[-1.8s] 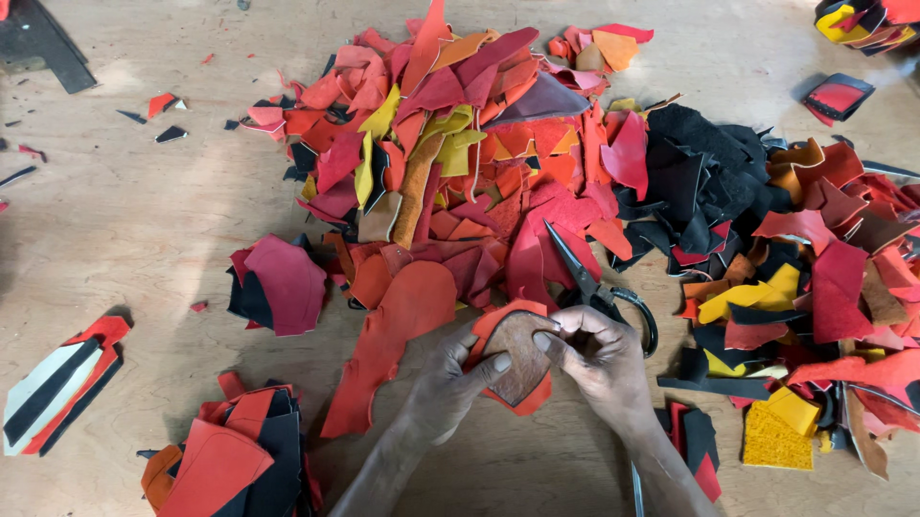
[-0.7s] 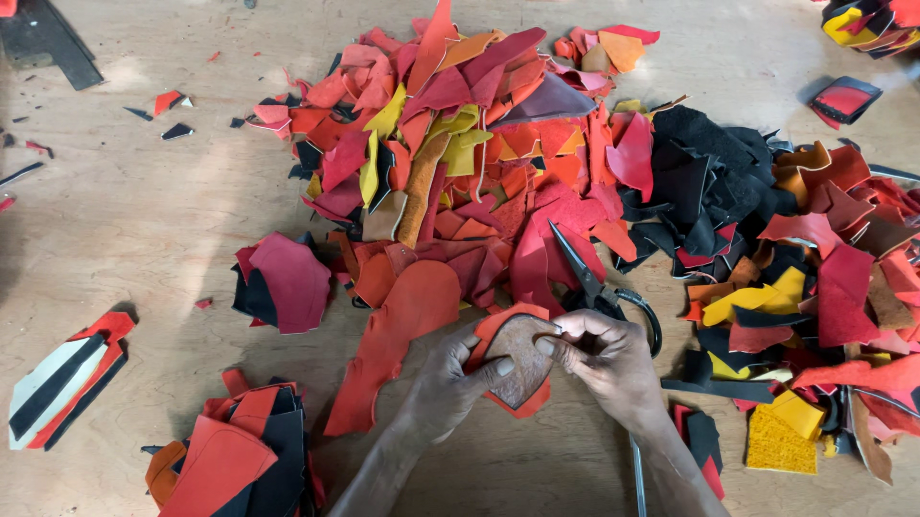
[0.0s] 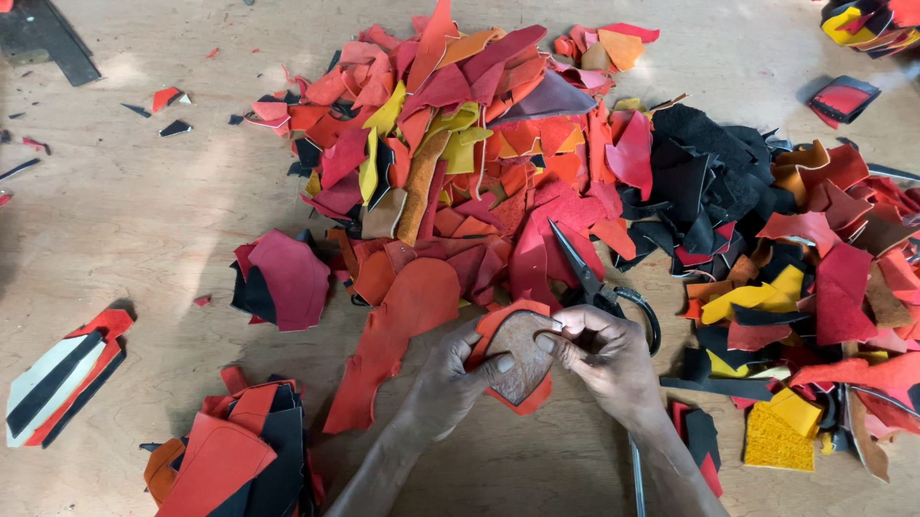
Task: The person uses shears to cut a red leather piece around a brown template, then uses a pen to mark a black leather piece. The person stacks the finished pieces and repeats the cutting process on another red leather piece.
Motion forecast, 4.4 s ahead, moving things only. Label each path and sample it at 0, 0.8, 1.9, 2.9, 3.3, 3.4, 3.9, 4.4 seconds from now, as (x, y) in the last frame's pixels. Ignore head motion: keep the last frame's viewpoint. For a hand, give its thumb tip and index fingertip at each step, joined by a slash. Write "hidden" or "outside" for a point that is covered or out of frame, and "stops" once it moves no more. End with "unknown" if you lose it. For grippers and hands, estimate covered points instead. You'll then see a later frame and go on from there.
red leather piece with brown template: (516, 356) (507, 344) (519, 376) (489, 334) (541, 325) (561, 313) (613, 284) (593, 284)
white and blue pen: (637, 477) (637, 477) (564, 319) (552, 342) (551, 391) stops
left hand: (513, 360)/(518, 328) (497, 348)/(499, 323) (509, 378)/(514, 343) (469, 336)/(467, 298) (516, 327)/(518, 292) (534, 319)/(538, 284) (593, 290)/(595, 260) (564, 295)/(571, 262)
right hand: (546, 344)/(551, 332) (600, 389)/(624, 388) (542, 347)/(550, 342) (553, 377)/(547, 338) (621, 323)/(615, 299) (633, 319)/(624, 292) (657, 257)/(649, 229) (646, 289)/(635, 269)

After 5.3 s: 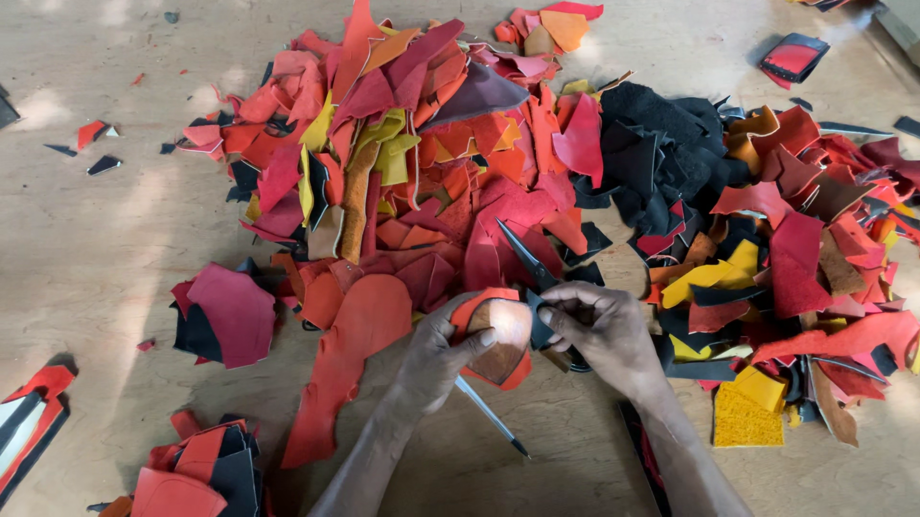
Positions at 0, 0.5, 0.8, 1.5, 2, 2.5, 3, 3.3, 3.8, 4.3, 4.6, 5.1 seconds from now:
red leather piece with brown template: (496, 337) (493, 339) (480, 368) (406, 438) (383, 456) stops
black-handled shears: (548, 284) (548, 284) (548, 284) (548, 284) (548, 284) (550, 294) (594, 328) (519, 376) (526, 376) (527, 374) (523, 377) (517, 386)
small black leather piece: (540, 320) (535, 315) (528, 331) (532, 348) (499, 393) (473, 331) (460, 300) (474, 266) (500, 247) stops
left hand: (496, 336)/(504, 300) (491, 331)/(495, 294) (483, 362)/(488, 325) (414, 427)/(390, 366) (463, 403)/(476, 398) (470, 361)/(471, 333) (465, 330)/(457, 292) (480, 301)/(468, 263) (507, 277)/(498, 239) stops
right hand: (545, 317)/(540, 300) (542, 330)/(528, 295) (543, 345)/(528, 312) (549, 357)/(535, 327) (513, 393)/(516, 368) (569, 336)/(581, 298) (573, 346)/(592, 341) (531, 401)/(517, 375) (537, 355)/(521, 378) (523, 376)/(527, 375) (516, 386)/(526, 378) (520, 392)/(525, 383)

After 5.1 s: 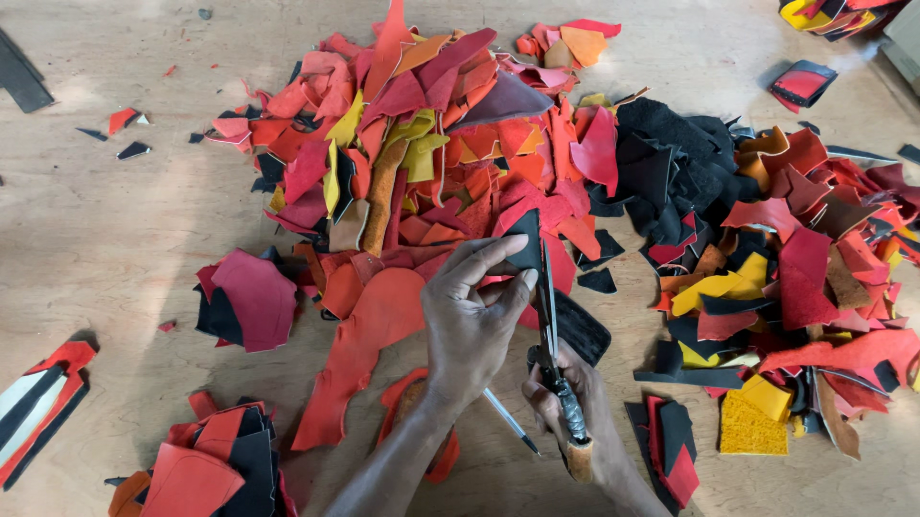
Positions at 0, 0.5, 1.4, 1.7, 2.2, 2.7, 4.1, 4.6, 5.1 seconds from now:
black-handled shears: (553, 362) (551, 358) (559, 353) (558, 353) (584, 319) (600, 314) stops
small black leather piece: (525, 244) (523, 242) (542, 263) (542, 264) (536, 272) (514, 327) (486, 410) stops
left hand: (531, 275)/(524, 237) (529, 274)/(522, 236) (546, 297)/(540, 258) (545, 296)/(540, 258) (540, 303)/(536, 268) (500, 344)/(490, 324) (437, 429)/(414, 375) stops
right hand: (533, 388)/(535, 382) (530, 386)/(536, 386) (529, 379)/(538, 375) (528, 380)/(538, 375) (575, 356)/(602, 354) (595, 352)/(615, 318) (507, 416)/(517, 405) (505, 439)/(479, 388) (497, 436)/(479, 371)

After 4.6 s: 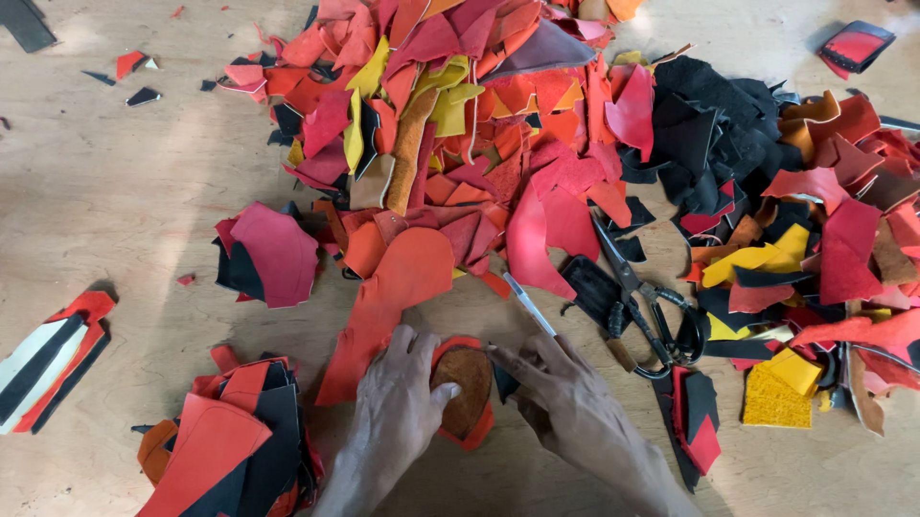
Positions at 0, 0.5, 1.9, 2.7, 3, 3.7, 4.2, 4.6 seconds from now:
red leather piece with brown template: (461, 391) (465, 389) (494, 385) stops
small black leather piece: (503, 378) (506, 372) (530, 365) stops
left hand: (456, 392)/(436, 338) (458, 390)/(439, 341) (478, 442)/(496, 373) (459, 403)/(462, 333) (463, 405)/(467, 333) (462, 412)/(490, 374) (480, 422)/(492, 376) (479, 429)/(493, 374)
right hand: (526, 404)/(501, 352) (518, 400)/(502, 335) (548, 388)/(533, 314) (547, 391)/(527, 328) stops

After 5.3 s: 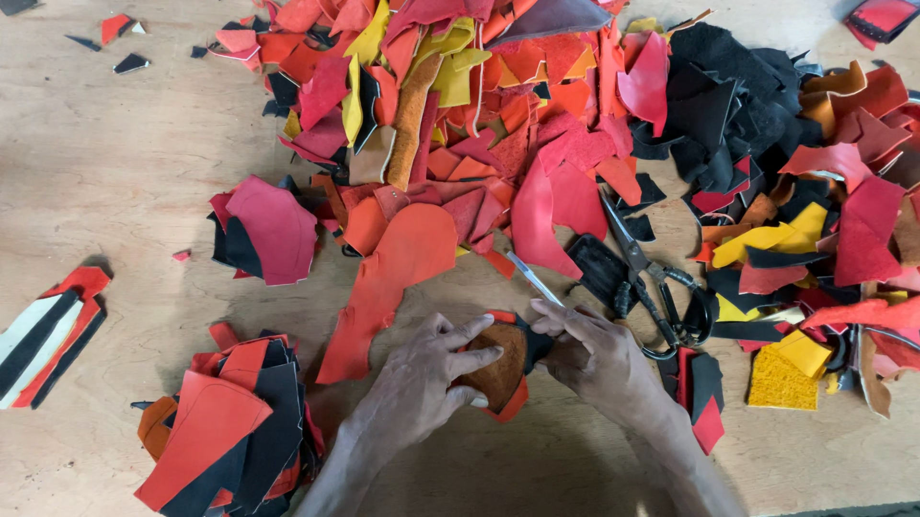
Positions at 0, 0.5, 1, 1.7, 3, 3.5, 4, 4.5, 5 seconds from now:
white and blue pen: (536, 281) (536, 281) (536, 281) (536, 281) (584, 273) (531, 324) stops
right hand: (550, 370)/(534, 300) (550, 367)/(533, 299) (546, 364)/(523, 321) (551, 357)/(527, 310) (582, 319)/(586, 312) (545, 368)/(530, 314) (553, 363)/(530, 319) (560, 358)/(536, 325) (555, 363)/(541, 332)

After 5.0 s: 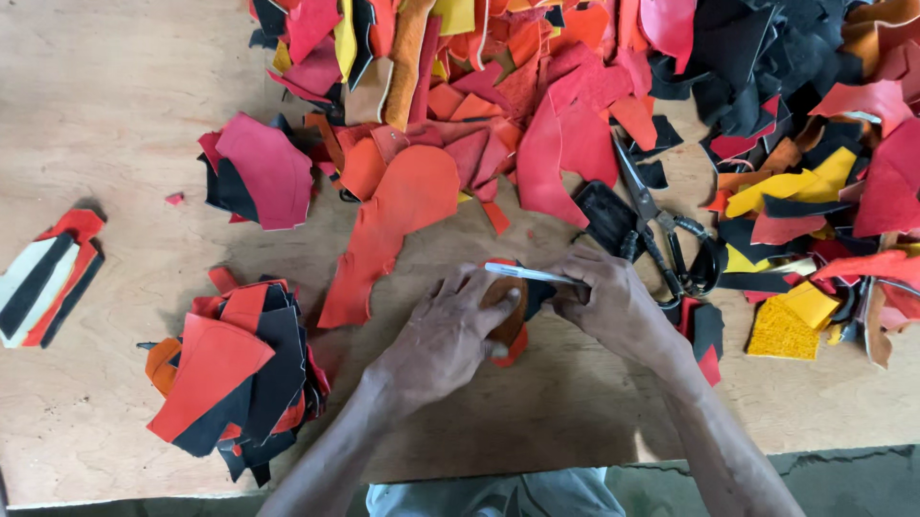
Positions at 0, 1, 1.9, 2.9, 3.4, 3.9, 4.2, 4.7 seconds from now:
white and blue pen: (536, 274) (626, 329) (624, 272) (574, 342) (589, 317) (590, 308) (610, 290) (603, 271)
right hand: (557, 308)/(545, 278) (571, 339)/(568, 329) (570, 293)/(570, 290) (524, 363)/(530, 346) (541, 336)/(543, 319) (540, 326)/(548, 311) (551, 306)/(555, 294) (548, 281)/(553, 271)

